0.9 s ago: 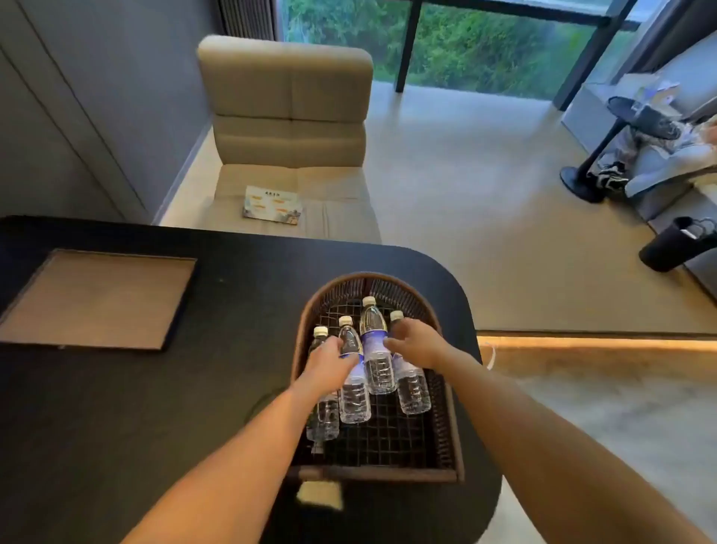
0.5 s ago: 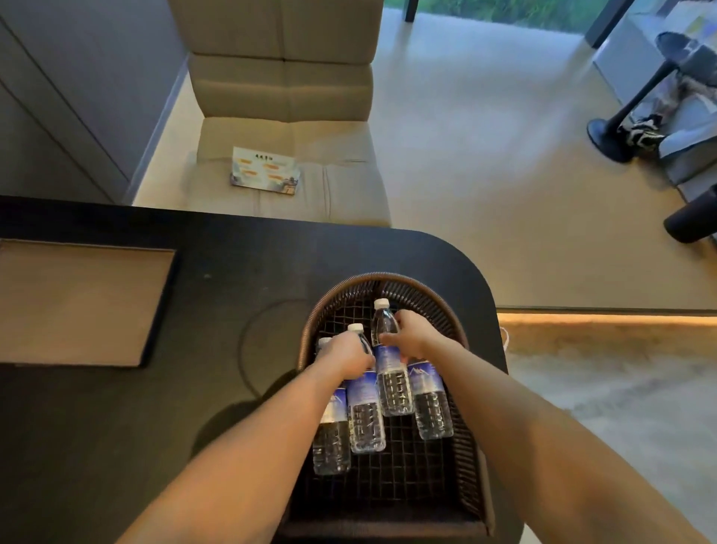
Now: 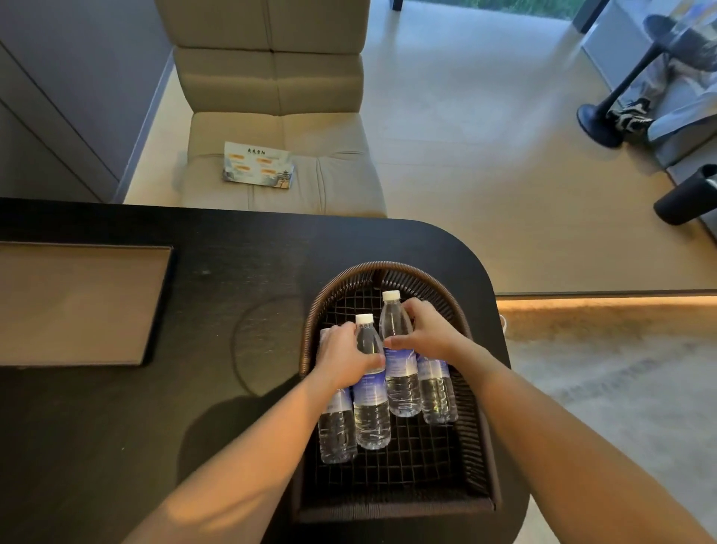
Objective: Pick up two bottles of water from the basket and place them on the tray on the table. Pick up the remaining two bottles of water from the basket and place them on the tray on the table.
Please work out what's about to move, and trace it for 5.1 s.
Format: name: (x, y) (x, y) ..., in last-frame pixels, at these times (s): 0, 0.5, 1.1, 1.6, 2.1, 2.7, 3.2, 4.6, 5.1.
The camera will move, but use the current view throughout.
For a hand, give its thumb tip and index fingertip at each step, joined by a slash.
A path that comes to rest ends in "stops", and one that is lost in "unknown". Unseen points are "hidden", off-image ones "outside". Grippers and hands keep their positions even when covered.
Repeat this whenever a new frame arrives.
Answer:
clear water bottle with blue label: (370, 384) (364, 407) (85, 409) outside outside (7, 231) stops
clear water bottle with blue label: (400, 357) (407, 418) (113, 432) outside outside outside outside stops
clear water bottle with blue label: (336, 409) (336, 409) (336, 409) (336, 409) (336, 409) (336, 409) (336, 409) (335, 403) (362, 398)
clear water bottle with blue label: (435, 379) (435, 379) (435, 379) (435, 379) (435, 379) (435, 379) (435, 379) (429, 358) (417, 364)
left hand: (384, 360)/(365, 341) (380, 436)/(359, 372) (49, 465)/(5, 396) outside outside outside outside (362, 392)/(336, 364) (379, 373)/(348, 349)
right hand: (386, 343)/(397, 318) (382, 423)/(407, 378) (67, 469)/(91, 387) outside outside outside outside/(25, 222) (408, 383)/(429, 373) (402, 344)/(421, 337)

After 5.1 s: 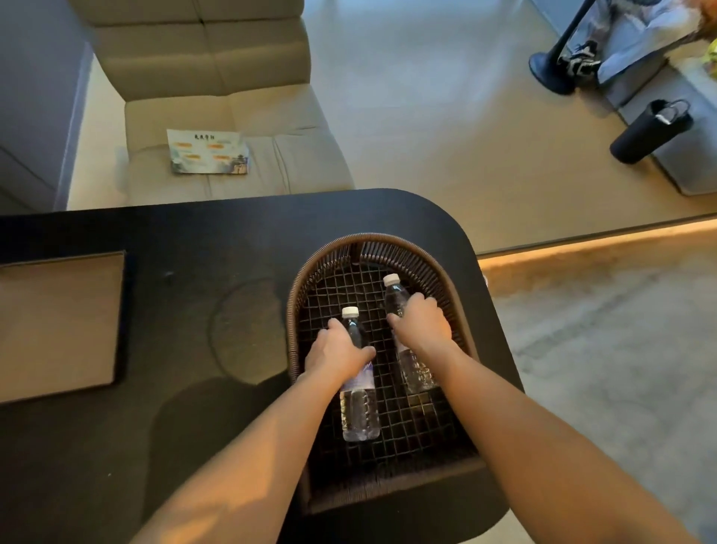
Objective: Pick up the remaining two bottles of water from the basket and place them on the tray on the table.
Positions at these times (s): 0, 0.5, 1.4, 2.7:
clear water bottle with blue label: (357, 377) (358, 378) (62, 528) outside
clear water bottle with blue label: (408, 334) (408, 337) (286, 343) (16, 300)
left hand: (371, 349)/(336, 331) (373, 358)/(351, 334) (116, 513)/(49, 456) outside
right hand: (389, 316)/(408, 307) (390, 332)/(406, 312) (167, 506)/(193, 437) outside

